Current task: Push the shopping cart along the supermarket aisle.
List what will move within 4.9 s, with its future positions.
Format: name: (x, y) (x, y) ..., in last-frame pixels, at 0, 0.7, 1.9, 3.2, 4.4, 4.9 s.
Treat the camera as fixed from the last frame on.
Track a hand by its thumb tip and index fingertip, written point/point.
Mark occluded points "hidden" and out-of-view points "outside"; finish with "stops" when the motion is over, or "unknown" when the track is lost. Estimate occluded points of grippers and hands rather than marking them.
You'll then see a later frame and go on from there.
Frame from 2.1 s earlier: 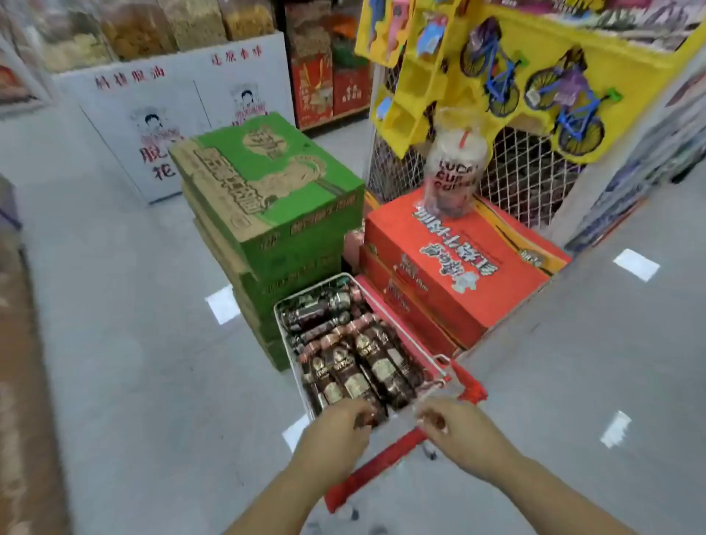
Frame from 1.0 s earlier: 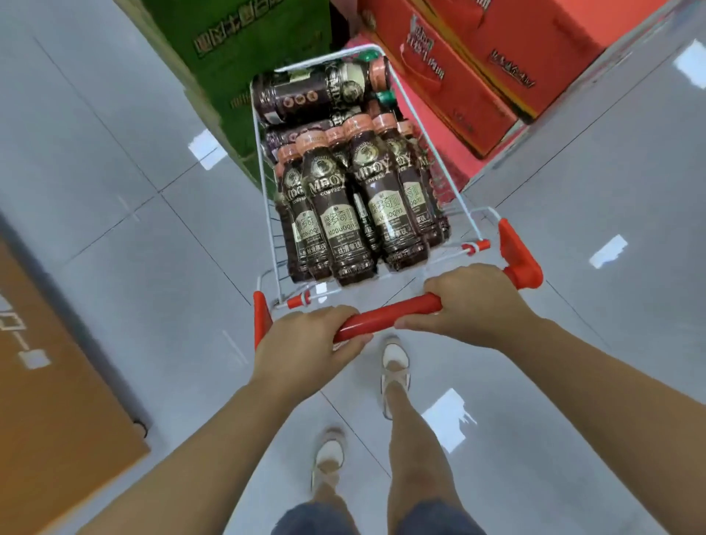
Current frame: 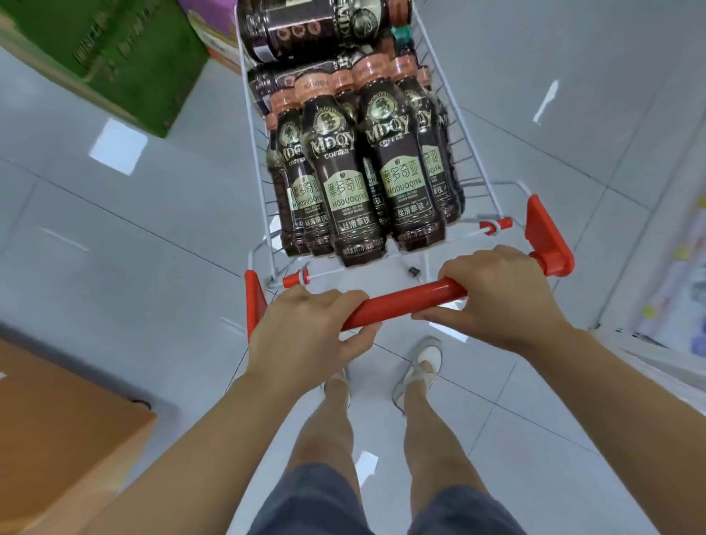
shopping cart with red handle: (370, 176) (677, 99) outside outside outside outside
brown coffee bottle: (397, 157) (397, 157) (397, 157) (397, 157) (397, 157) outside
brown coffee bottle: (340, 171) (340, 171) (340, 171) (340, 171) (340, 171) outside
left hand: (376, 316)/(363, 302) (615, 213)/(547, 202) outside outside outside outside
right hand: (411, 311)/(454, 301) (655, 237)/(673, 264) outside outside outside outside

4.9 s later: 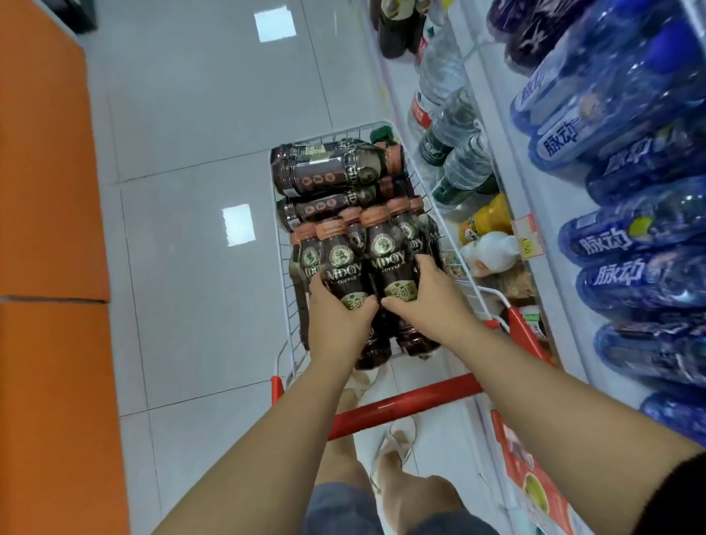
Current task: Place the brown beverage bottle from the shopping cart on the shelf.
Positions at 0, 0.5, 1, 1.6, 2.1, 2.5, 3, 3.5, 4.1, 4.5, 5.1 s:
brown coffee bottle: (395, 276) outside hidden hidden hidden hidden hidden hidden hidden hidden hidden
right hand: (379, 297)/(411, 255) outside unknown

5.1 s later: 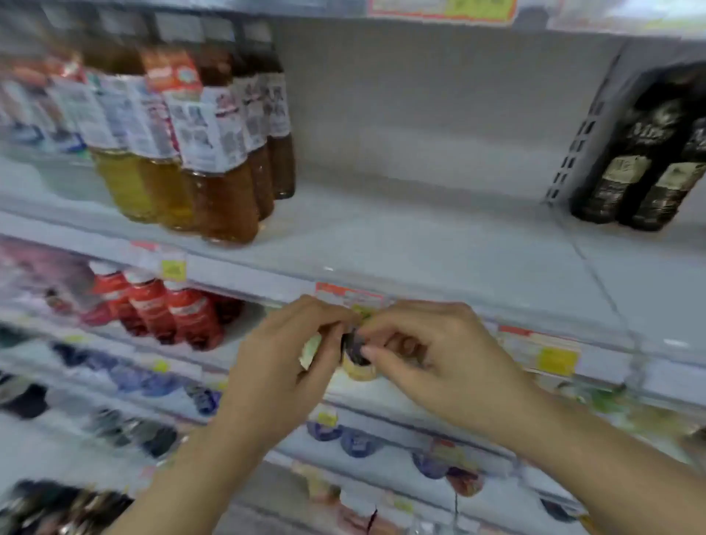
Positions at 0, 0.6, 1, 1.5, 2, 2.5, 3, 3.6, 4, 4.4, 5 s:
brown coffee bottle: hidden outside outside outside (30, 440) (256, 326) outside outside outside outside outside
brown coffee bottle: hidden outside outside outside outside (136, 276) (637, 253) (679, 212) (656, 207) (652, 197) outside
left hand: (341, 326)/(357, 318) outside outside outside outside (173, 350)/(115, 270) (589, 312)/(587, 227) (635, 257)/(627, 192) (614, 248)/(596, 190) (602, 242)/(586, 188) outside/(696, 191)
right hand: (363, 348)/(351, 341) outside/(90, 529) outside/(107, 513) outside/(104, 517) (23, 471)/(60, 409) (245, 337)/(282, 274) outside outside (701, 224)/outside (696, 211)/outside outside

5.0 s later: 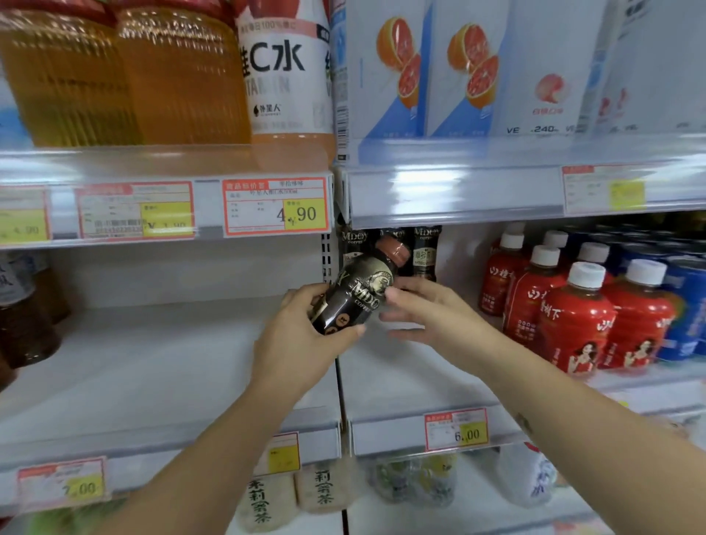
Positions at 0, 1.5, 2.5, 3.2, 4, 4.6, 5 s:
brown coffee bottle: (357, 288) (435, 273) (436, 261) stops
left hand: (364, 325)/(340, 287) (361, 359)/(362, 338) (183, 446)/(200, 414) outside outside outside outside
right hand: (382, 291)/(382, 284) (433, 285)/(450, 265) (208, 452)/(192, 454) outside outside outside outside

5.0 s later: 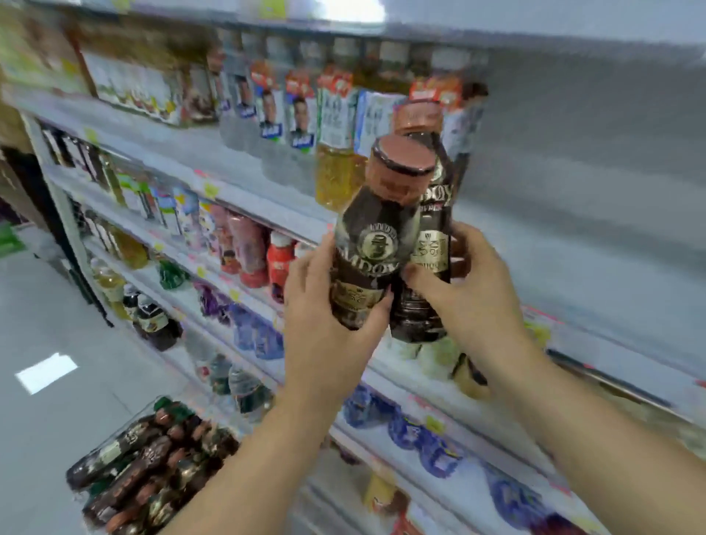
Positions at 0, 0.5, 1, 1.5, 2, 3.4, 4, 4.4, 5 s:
brown coffee bottle: (425, 232) outside outside outside outside stops
brown coffee bottle: (373, 237) outside outside outside outside outside stops
brown coffee bottle: (116, 450) (116, 450) (116, 450) (116, 450) (116, 450) (116, 450) (116, 450) (116, 450) (134, 433)
left hand: (389, 293)/(340, 228) outside outside outside outside (552, 335)/(544, 314) (138, 494)/(143, 477) (110, 480)/(104, 459) (135, 446)/(123, 424)
right hand: (399, 264)/(426, 221) outside outside outside outside (571, 341)/(544, 329) (207, 452)/(205, 440) (209, 473)/(208, 443) (215, 470)/(212, 449)

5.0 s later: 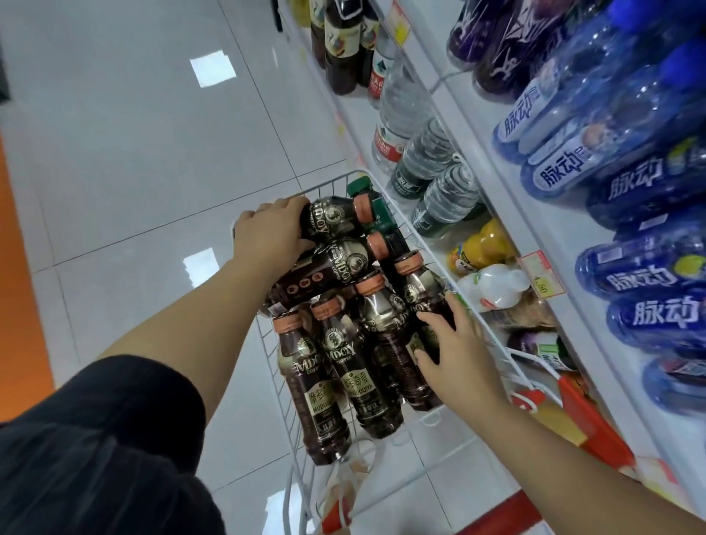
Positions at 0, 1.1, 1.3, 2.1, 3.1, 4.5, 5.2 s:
brown coffee bottle: (314, 218) (531, 292) hidden hidden hidden hidden hidden
brown coffee bottle: (430, 303) (531, 354) outside hidden hidden hidden hidden
left hand: (314, 241)/(303, 197) (507, 370)/(479, 232) unknown
right hand: (418, 345)/(417, 308) (625, 411)/(617, 357) unknown

